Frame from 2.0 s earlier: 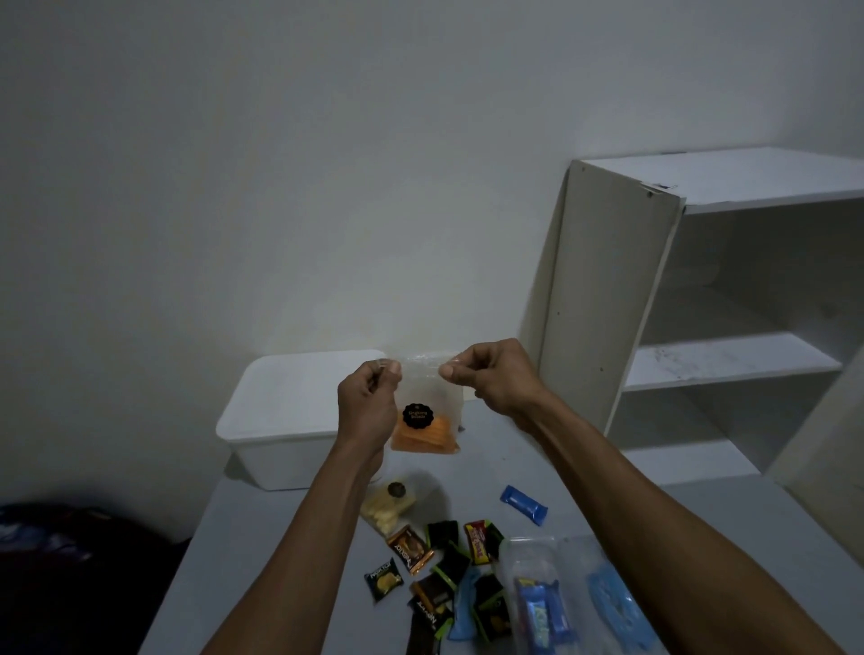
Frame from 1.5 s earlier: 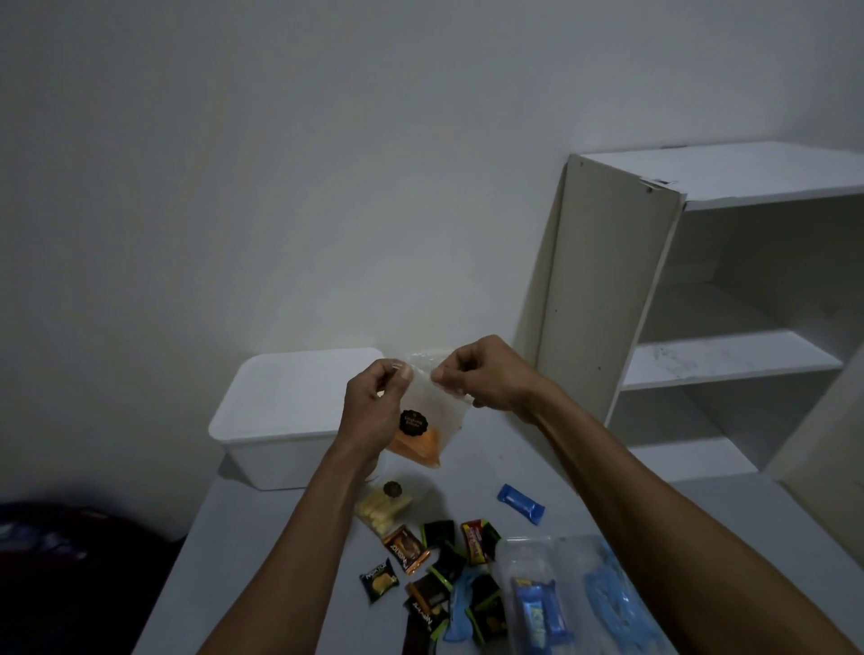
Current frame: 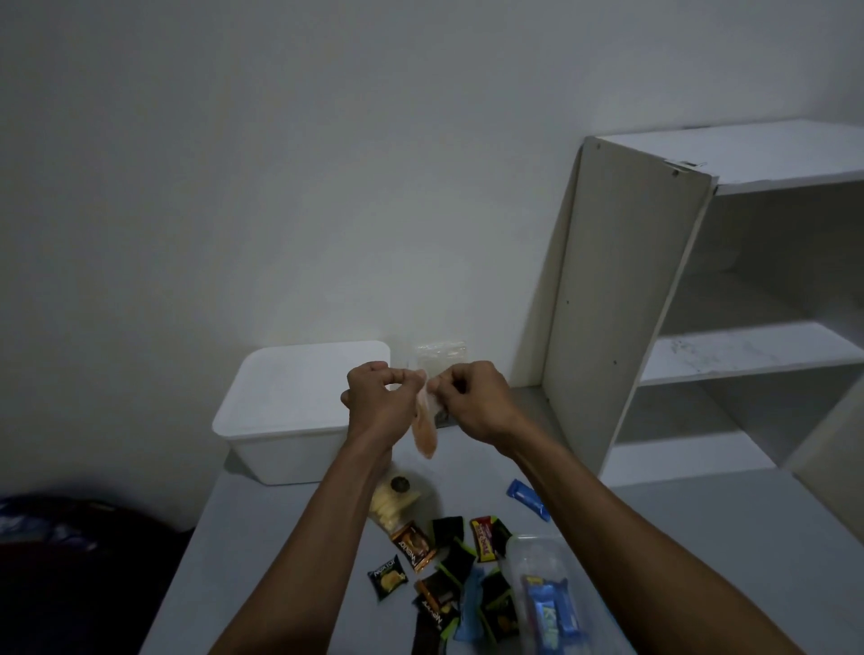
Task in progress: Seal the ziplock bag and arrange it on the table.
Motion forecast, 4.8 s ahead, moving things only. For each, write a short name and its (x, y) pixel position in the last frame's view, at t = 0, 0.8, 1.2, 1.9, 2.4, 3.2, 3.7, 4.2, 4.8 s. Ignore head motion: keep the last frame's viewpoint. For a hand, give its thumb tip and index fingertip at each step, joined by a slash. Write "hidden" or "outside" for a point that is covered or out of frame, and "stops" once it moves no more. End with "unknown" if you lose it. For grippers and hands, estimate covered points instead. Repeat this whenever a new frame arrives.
ziplock bag of orange snacks: (424, 423) (420, 426) (449, 439) (502, 376) (499, 363) (497, 361) (490, 365) stops
left hand: (417, 368)/(416, 387) (396, 381)/(386, 370) (424, 391)/(428, 391) (483, 357)/(482, 357) (482, 350)/(484, 348) (487, 349)/(487, 349) (418, 425)/(415, 428) (375, 487)/(364, 484) (394, 493)/(380, 498)
right hand: (436, 380)/(433, 398) (436, 390)/(436, 405) (483, 396)/(481, 400) (528, 357)/(527, 362) (522, 352)/(520, 355) (520, 353)/(529, 350) (473, 412)/(473, 408) (424, 482)/(438, 473) (414, 484)/(420, 488)

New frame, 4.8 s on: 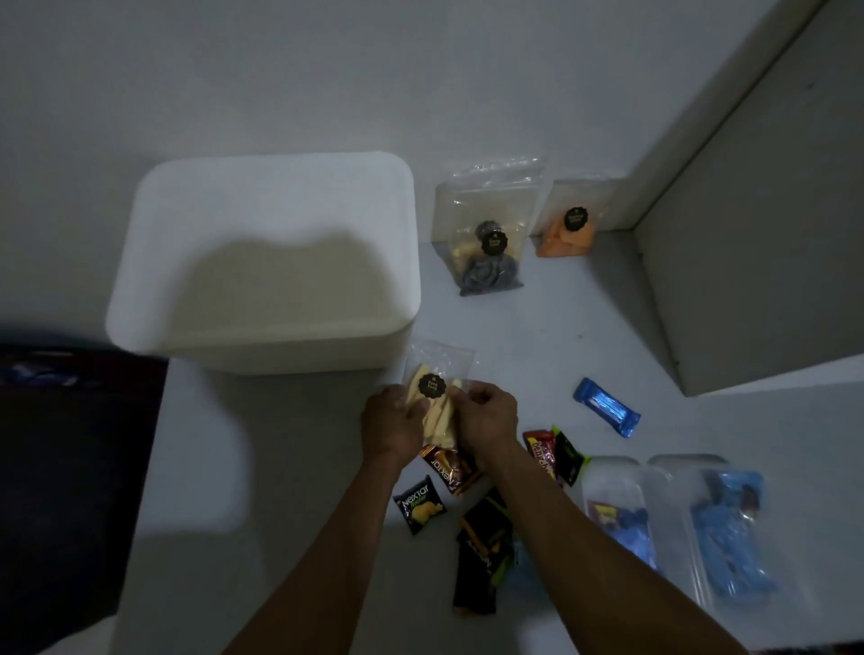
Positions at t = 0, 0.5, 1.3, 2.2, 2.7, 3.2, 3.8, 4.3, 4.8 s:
ziplock bag of yellow sticks: (435, 397) (475, 427) (607, 481) (634, 455) (607, 464) (623, 452) (599, 450) (609, 447) (616, 448)
left hand: (424, 402)/(406, 418) (470, 448)/(447, 434) (629, 523)/(635, 531) (715, 484)/(727, 496) (681, 487)/(705, 508) (685, 477)/(697, 488) (660, 472)/(677, 479) (654, 469)/(686, 485) (656, 465)/(690, 482)
right hand: (450, 389)/(458, 390) (512, 434)/(506, 431) (788, 570)/(798, 507) (775, 483)/(757, 467) (776, 493)/(760, 490) (810, 476)/(791, 470) (825, 477)/(800, 468) (837, 478)/(843, 491) (832, 491)/(808, 496)

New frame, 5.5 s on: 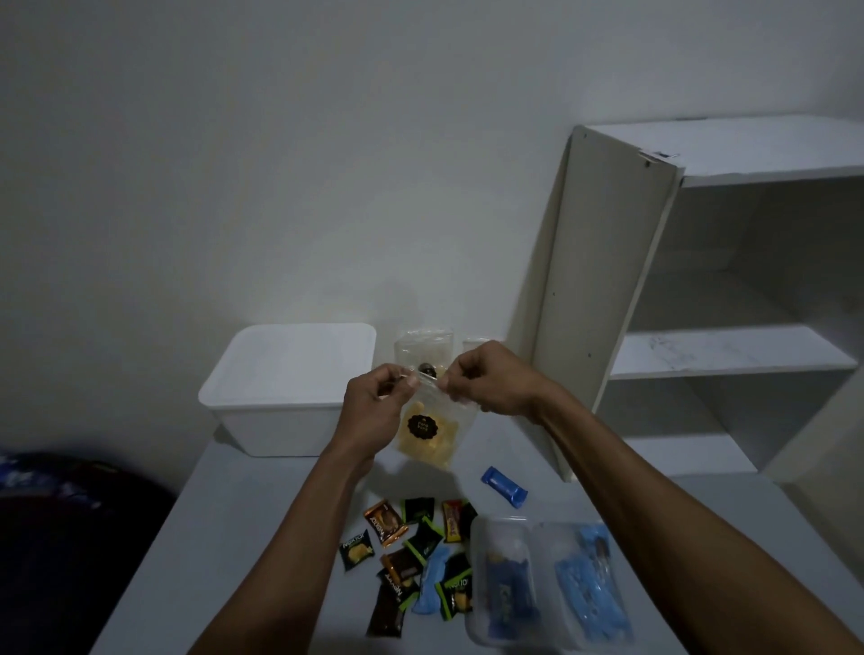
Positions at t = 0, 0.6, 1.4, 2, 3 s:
ziplock bag of yellow sticks: (429, 424) (434, 420) (417, 417) (391, 443) (456, 410)
left hand: (414, 378)/(420, 381) (415, 373)/(416, 395) (404, 389)/(408, 401) (372, 393)/(374, 382) (429, 388)/(431, 384)
right hand: (440, 379)/(450, 396) (430, 379)/(428, 394) (426, 393)/(423, 413) (410, 412)/(425, 431) (483, 381)/(481, 387)

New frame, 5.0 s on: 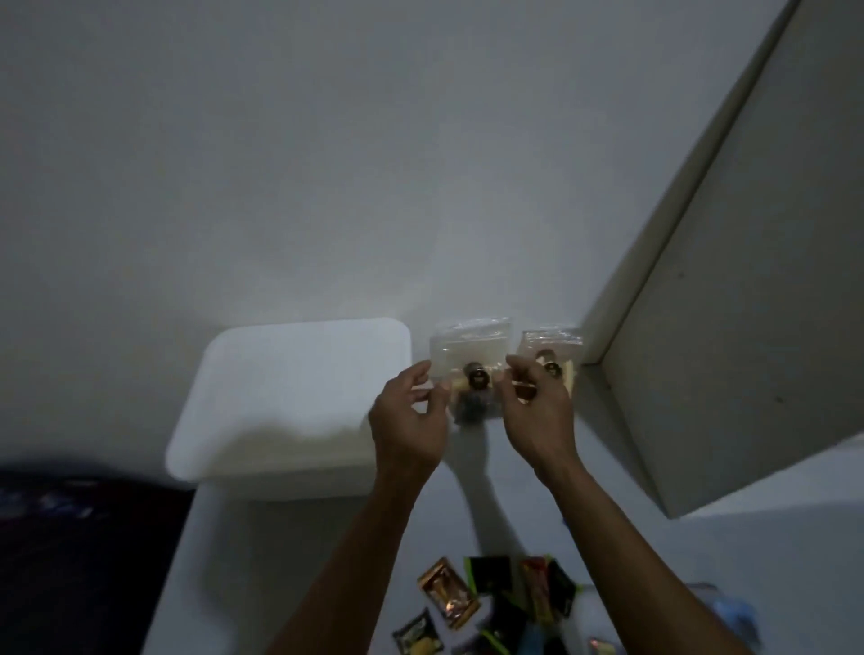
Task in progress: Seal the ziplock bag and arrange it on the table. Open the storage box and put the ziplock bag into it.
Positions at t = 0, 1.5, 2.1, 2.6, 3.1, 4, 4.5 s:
white storage box lid: (294, 396) (285, 390) outside outside (301, 624) (288, 518) (288, 518)
left hand: (446, 382)/(430, 362) (186, 440)/(133, 406) outside outside outside (348, 595)/(334, 536) (478, 370)/(464, 348)
right hand: (502, 370)/(505, 357) (325, 415)/(381, 376) outside outside/(384, 654) outside/(396, 628) (504, 611)/(525, 572) (591, 372)/(591, 349)

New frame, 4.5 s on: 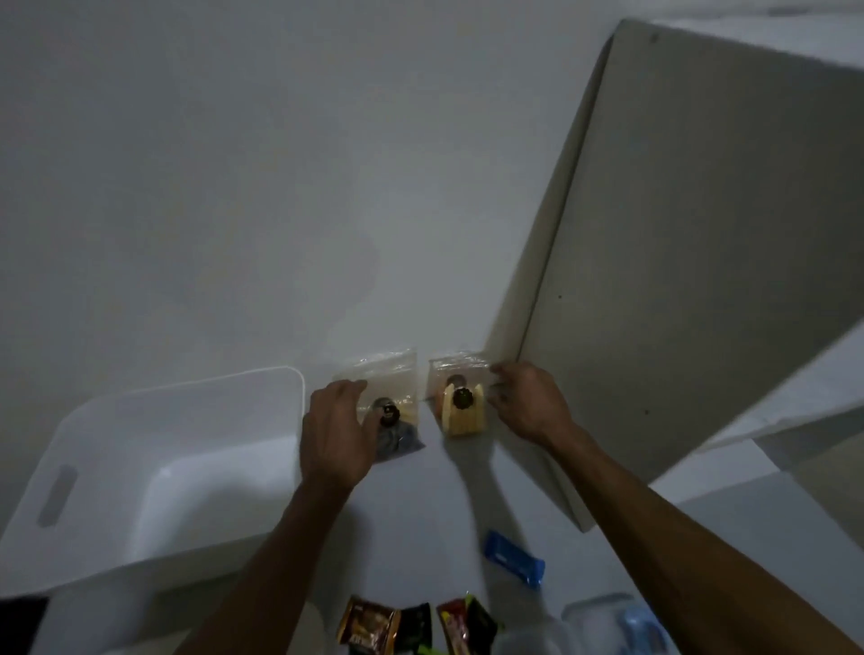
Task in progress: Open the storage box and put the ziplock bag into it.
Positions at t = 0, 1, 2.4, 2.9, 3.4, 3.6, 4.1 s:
left hand: (378, 409)/(363, 386) (368, 382)/(358, 362) (368, 391)/(337, 380) (370, 388)/(353, 373) (375, 389)/(361, 370) (374, 390)/(362, 381) (366, 391)/(363, 398)
right hand: (492, 396)/(492, 372) (482, 373)/(478, 356) (482, 380)/(480, 379) (479, 379)/(475, 375) (480, 378)/(475, 376) (479, 376)/(476, 376) (462, 368)/(458, 368)

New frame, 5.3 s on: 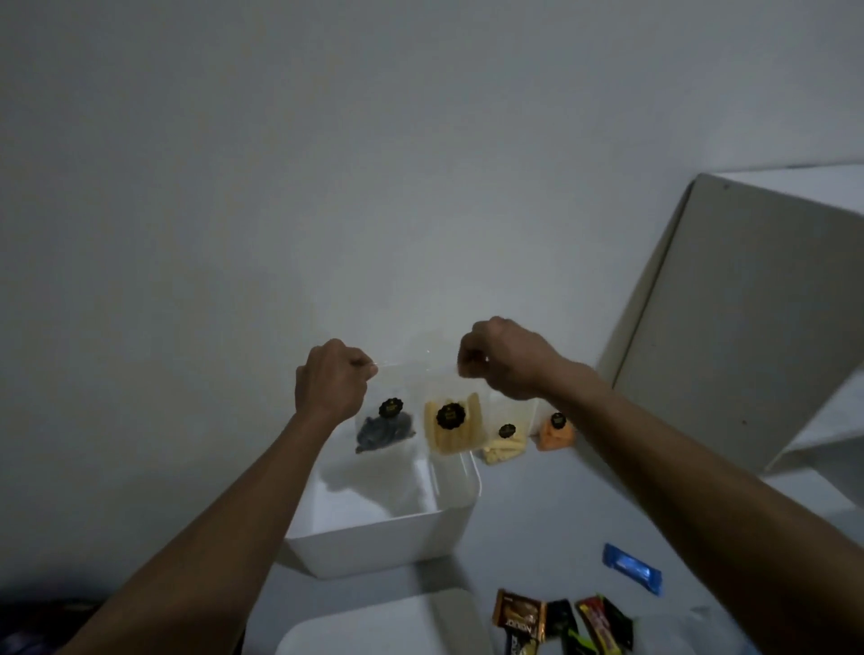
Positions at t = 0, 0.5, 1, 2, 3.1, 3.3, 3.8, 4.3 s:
ziplock bag of yellow sticks: (452, 415) (418, 450) (424, 461) stops
ziplock bag of dark snacks: (386, 416) (389, 445) (399, 461) (414, 442) stops
left hand: (370, 362)/(369, 365) (389, 401)/(385, 403) (400, 416)/(400, 420) (413, 401)/(400, 393) (500, 407)/(488, 400) (500, 409)/(490, 403) stops
right hand: (473, 362)/(462, 367) (433, 416)/(434, 414) (434, 425)/(435, 423) (477, 414)/(483, 394) (578, 400)/(590, 394) (574, 403)/(591, 398) (564, 413)/(586, 406) (566, 416)/(576, 406)

